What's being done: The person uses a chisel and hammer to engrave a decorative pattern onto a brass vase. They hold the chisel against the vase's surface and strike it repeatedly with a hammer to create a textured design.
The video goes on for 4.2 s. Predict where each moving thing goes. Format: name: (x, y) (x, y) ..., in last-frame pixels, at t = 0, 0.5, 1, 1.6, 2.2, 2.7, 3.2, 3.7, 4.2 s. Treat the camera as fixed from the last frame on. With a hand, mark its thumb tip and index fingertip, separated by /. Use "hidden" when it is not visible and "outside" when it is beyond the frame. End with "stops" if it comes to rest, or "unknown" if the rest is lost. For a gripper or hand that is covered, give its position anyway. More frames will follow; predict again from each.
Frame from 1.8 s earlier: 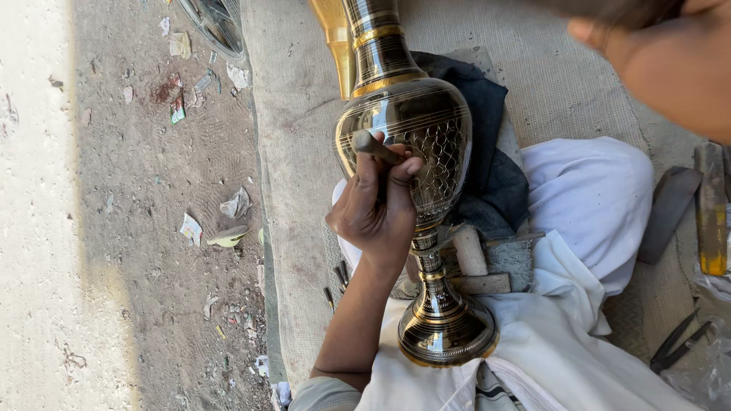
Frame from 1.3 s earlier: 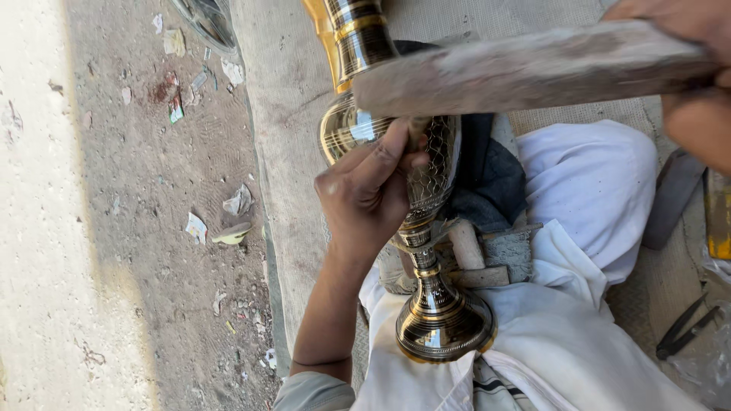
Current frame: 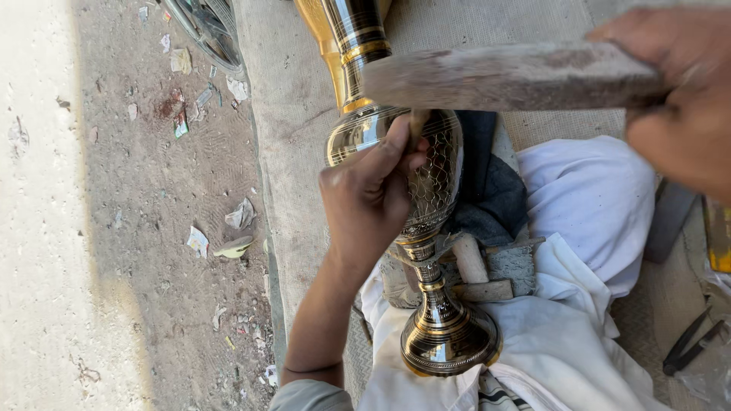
small metal chisel: (416, 128) (370, 144) (394, 129) (440, 115) (471, 145) (463, 143) (467, 170) (479, 137) (472, 121)
flat wooden hammer stick: (520, 78) (506, 41) (506, 50) (502, 152) (596, 131) (557, 145) (641, 203) (638, 123) (633, 117)
left hand: (402, 154)/(415, 115) (390, 158)/(361, 130) (403, 150)/(392, 121) (431, 144)/(448, 99) (443, 163)/(485, 135) (425, 160)/(476, 126) (438, 178)/(482, 165) (444, 156)/(491, 129) (449, 143)/(487, 105)
right hand: (600, 86)/(596, 56) (612, 46)/outside (610, 45)/(589, 2) (525, 188)/(541, 156) (528, 174)/(546, 148) (556, 170)/(574, 145) (554, 178)/(588, 166) (541, 166)/(569, 146) (568, 159)/(595, 127)

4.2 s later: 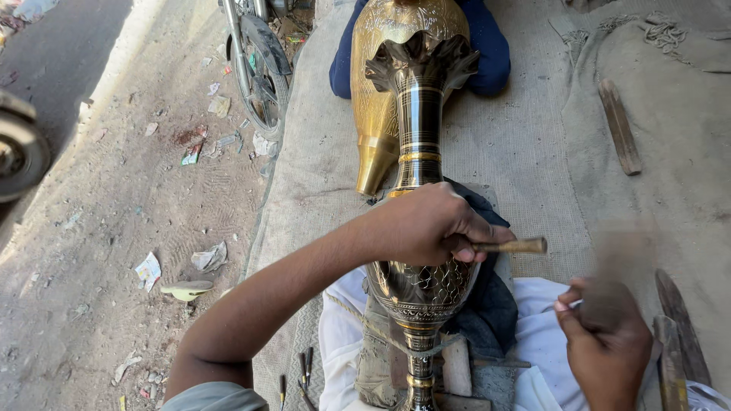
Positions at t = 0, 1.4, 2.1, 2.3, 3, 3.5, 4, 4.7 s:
small metal chisel: (499, 247) (492, 215) (488, 214) (463, 211) (424, 220) (488, 214) (504, 231) (498, 230)
flat wooden hammer stick: (614, 285) (530, 246) (657, 179) (675, 125) (523, 176) (547, 243) (629, 245) (590, 245)
left hand: (476, 258)/(514, 239) (469, 241)/(498, 207) (454, 235)/(490, 204) (435, 241)/(461, 201) (425, 239)/(429, 205) (471, 243)/(494, 204) (478, 248)/(517, 220) (467, 245)/(499, 229)
right hand: (559, 304)/(584, 284) (550, 290)/(562, 248) (601, 255)/(609, 218) (612, 226)/(618, 195) (614, 198)/(580, 157) (576, 289)/(572, 248) (551, 285)/(573, 253) (592, 279)/(611, 258)

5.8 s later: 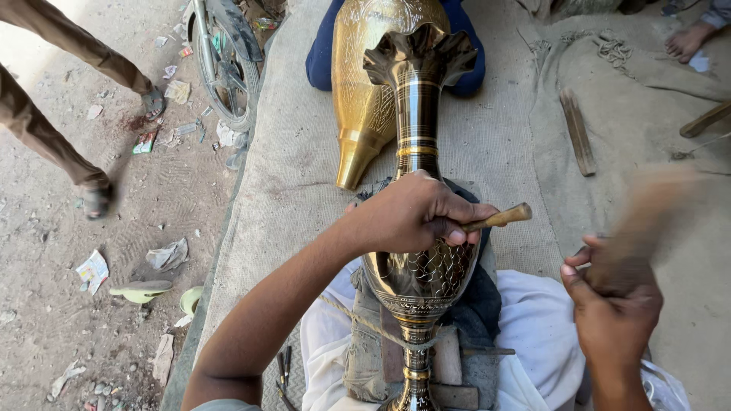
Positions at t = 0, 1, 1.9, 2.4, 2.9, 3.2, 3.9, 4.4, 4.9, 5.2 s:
small metal chisel: (491, 219) (415, 203) (336, 186) (336, 190) (422, 212) (437, 214) (437, 206) (343, 205) (325, 191) (318, 190)
flat wooden hammer stick: (637, 237) (548, 67) (485, 241) (526, 237) (520, 166) (529, 113) (556, 119) (526, 184) (483, 222) (495, 238)
left hand: (466, 234)/(500, 217) (413, 228)/(415, 192) (350, 186)/(344, 172) (362, 211)/(335, 182) (428, 228)/(416, 195) (422, 236)/(435, 198) (428, 234)/(435, 194) (372, 221)/(340, 190) (334, 196)/(327, 179) (334, 196)/(318, 175)
right hand: (565, 265)/(583, 249) (598, 157)/(577, 131) (456, 284)/(466, 275) (494, 272)/(499, 252) (563, 204)/(546, 148) (591, 194)/(582, 166) (606, 195)/(597, 169) (584, 241)/(571, 212) (459, 281)/(477, 241) (468, 276)/(473, 266)

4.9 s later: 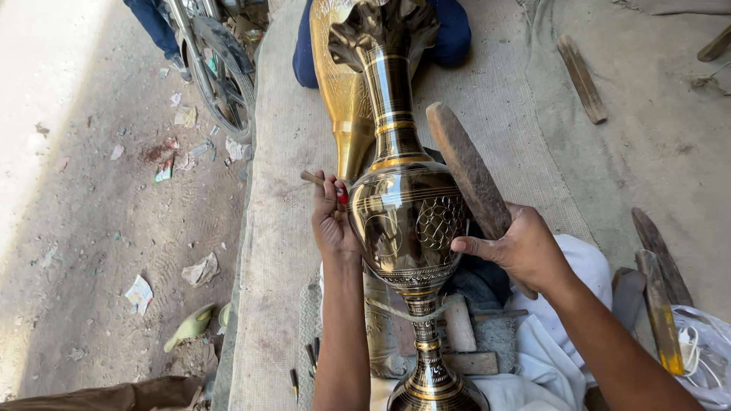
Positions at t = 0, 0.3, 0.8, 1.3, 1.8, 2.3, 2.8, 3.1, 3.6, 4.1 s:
small metal chisel: (321, 183) (310, 182) (391, 235) (399, 245) (408, 265) (423, 240) (439, 249) (417, 293) (393, 255) (392, 272)
flat wooden hammer stick: (474, 185) (491, 200) (583, 167) (511, 167) (488, 218) (510, 201) (614, 195) (522, 254) (492, 186) (426, 232)
left hand: (329, 186)/(321, 171) (325, 185)/(308, 168) (412, 249)/(389, 212) (403, 250)/(397, 229) (402, 257)/(412, 247) (409, 255)/(424, 222) (416, 267)/(432, 238) (415, 274)/(421, 266) (413, 255)/(390, 241) (414, 265)/(388, 259)
right hand: (456, 247)/(473, 206) (467, 242)/(475, 232) (530, 244)/(569, 207) (542, 193)/(511, 167) (603, 219)/(556, 184) (571, 236)/(544, 195) (592, 237)/(592, 211) (586, 240)/(580, 207) (567, 213)/(538, 178) (541, 221)/(532, 200)

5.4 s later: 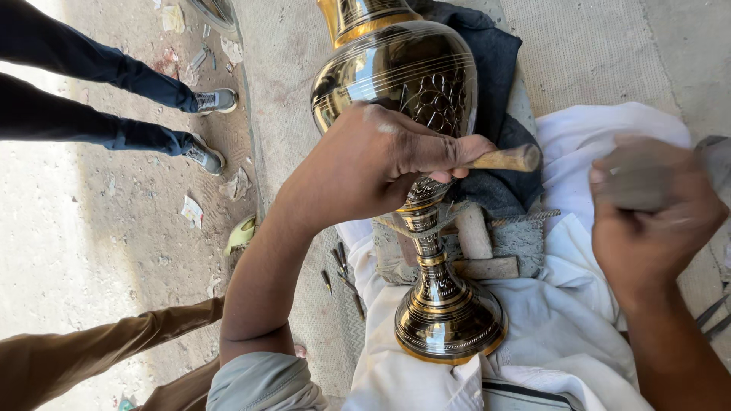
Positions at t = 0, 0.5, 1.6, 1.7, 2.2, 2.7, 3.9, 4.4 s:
small metal chisel: (491, 161) (473, 151) (355, 147) (366, 154) (427, 124) (484, 113) (418, 109) (411, 122)
flat wooden hammer stick: (634, 183) (671, 114) outside (459, 70) (622, 6) (571, 96) outside outside
left hand: (423, 170)/(484, 146) (415, 174)/(460, 134) (393, 144)/(348, 119) (397, 148)/(386, 140) (411, 146)/(422, 111) (426, 139)/(472, 120) (392, 146)/(406, 100) (396, 144)/(404, 104)
right hand: (598, 172)/(620, 155) (637, 149)/(650, 132) (589, 17)/outside (583, 12)/outside (640, 42)/(652, 29) (605, 144)/(615, 97) (675, 52)/outside (671, 55)/(679, 14)

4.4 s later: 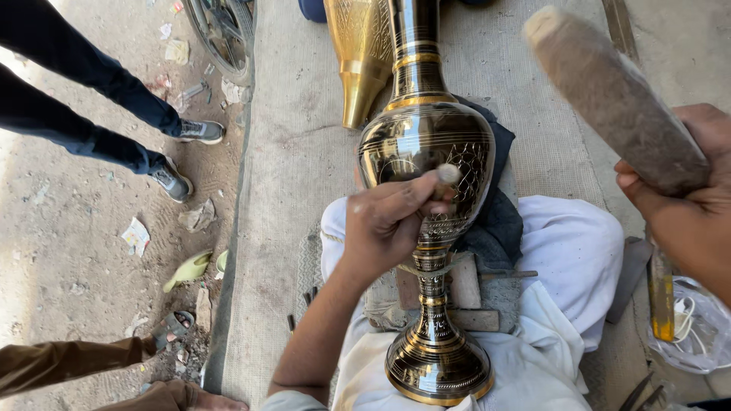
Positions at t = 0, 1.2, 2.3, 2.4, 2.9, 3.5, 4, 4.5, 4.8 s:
small metal chisel: (442, 183) (394, 201) (396, 198) (398, 199) (427, 166) (479, 193) (439, 179) (393, 185) (385, 185)
flat wooden hammer stick: (619, 103) (486, 157) (482, 148) (503, 110) (580, 70) (644, 177) (661, 62) (501, 123) (473, 40)
left hand: (421, 199)/(445, 167) (405, 202)/(409, 192) (416, 202)/(410, 184) (416, 203)/(410, 183) (415, 186)/(430, 155) (428, 203)/(479, 190) (412, 199)/(436, 160) (414, 200)/(387, 165) (415, 195)/(376, 163)
right hand: (620, 174)/(625, 150) (633, 155)/(556, 112) (627, 138)/(559, 95) (651, 142)/(577, 100) (622, 137)/(591, 86) (607, 187)/(628, 172) (615, 121)/(611, 97) (645, 138)/(590, 105) (536, 94)/(534, 21)

